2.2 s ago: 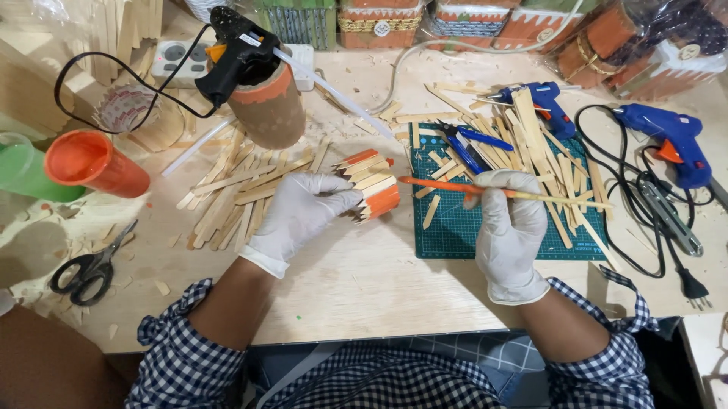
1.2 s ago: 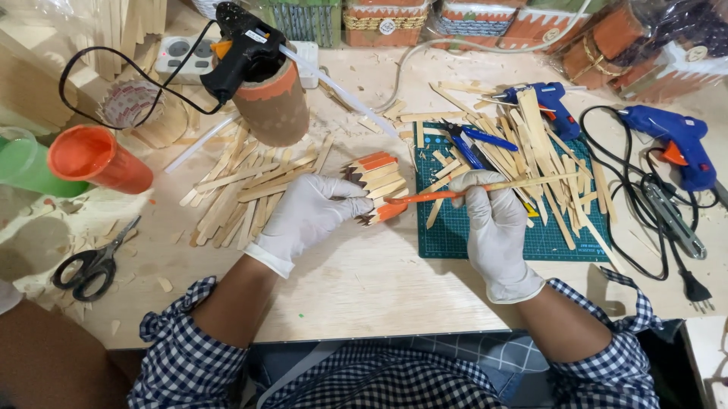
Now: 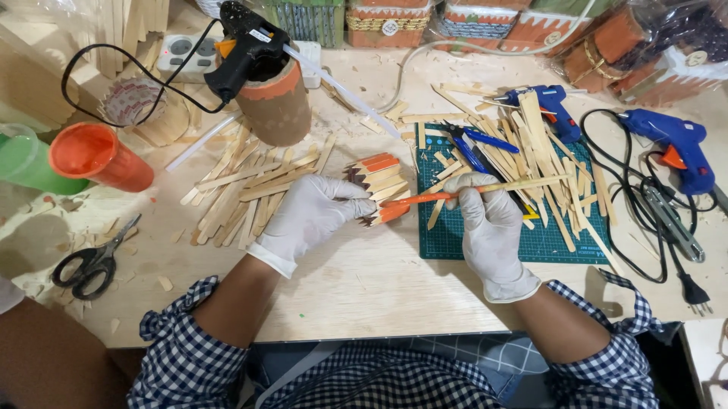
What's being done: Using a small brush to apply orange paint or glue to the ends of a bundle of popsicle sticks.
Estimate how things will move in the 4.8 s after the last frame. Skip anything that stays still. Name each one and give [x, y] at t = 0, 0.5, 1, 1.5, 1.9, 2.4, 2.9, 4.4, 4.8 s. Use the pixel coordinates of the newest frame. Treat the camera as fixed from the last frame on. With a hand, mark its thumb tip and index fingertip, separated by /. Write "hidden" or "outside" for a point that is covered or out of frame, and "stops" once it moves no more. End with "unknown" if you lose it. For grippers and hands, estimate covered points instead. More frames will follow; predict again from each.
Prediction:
thin orange-stained paintbrush: [475, 191] [483, 194] [482, 193] [481, 192] [481, 199] [489, 199] [492, 201] [483, 200] [486, 199]

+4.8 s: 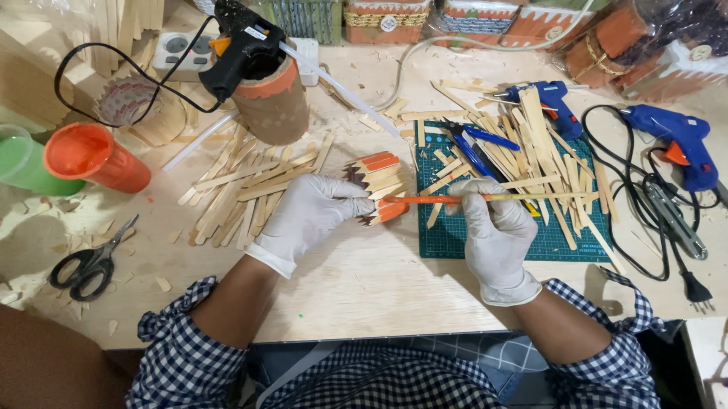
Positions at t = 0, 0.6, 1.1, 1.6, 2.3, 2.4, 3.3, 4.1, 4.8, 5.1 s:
thin orange-stained paintbrush: [486, 198] [486, 196] [496, 194] [493, 200] [499, 202] [493, 198] [506, 194] [499, 206] [513, 209] [513, 203]
right hand: [464, 191]/[454, 197] [465, 191]/[455, 195] [477, 184]/[465, 191] [473, 193]/[461, 199] [476, 193]/[463, 199] [471, 190]/[460, 196] [479, 187]/[478, 192] [470, 195]/[465, 199] [483, 195]/[474, 202] [486, 192]/[476, 199]

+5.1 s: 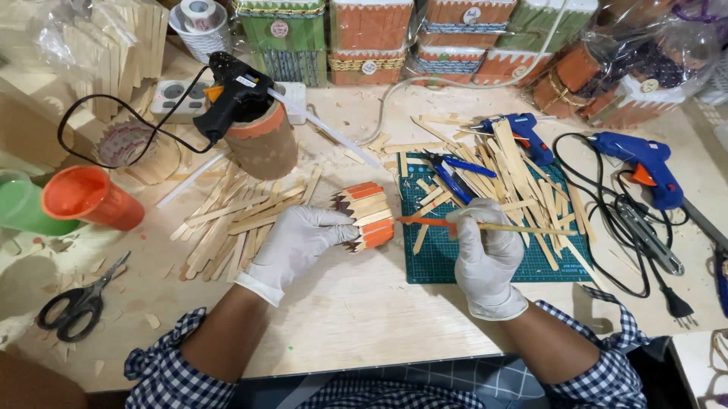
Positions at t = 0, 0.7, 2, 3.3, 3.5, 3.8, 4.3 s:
thin orange-stained paintbrush: [485, 226] [479, 227] [472, 244] [484, 233] [474, 230] [479, 232] [482, 225]
right hand: [459, 217]/[451, 223] [457, 218]/[449, 224] [445, 231]/[441, 233] [462, 222]/[451, 228] stops

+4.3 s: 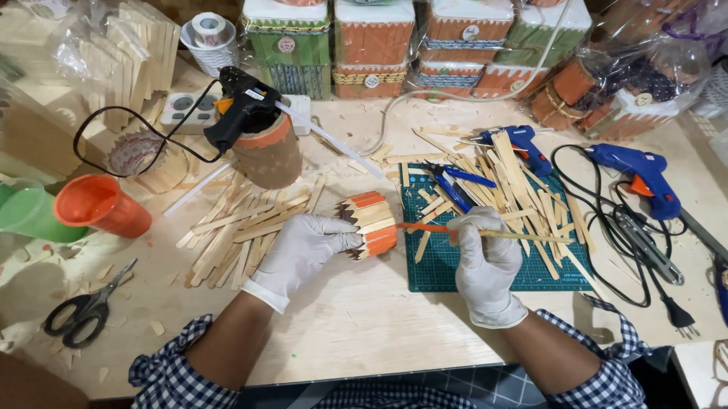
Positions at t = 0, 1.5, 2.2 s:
thin orange-stained paintbrush: [482, 233] [463, 242] [489, 238]
right hand: [460, 224]/[452, 232] [448, 236]/[436, 241] [469, 228]/[458, 234]

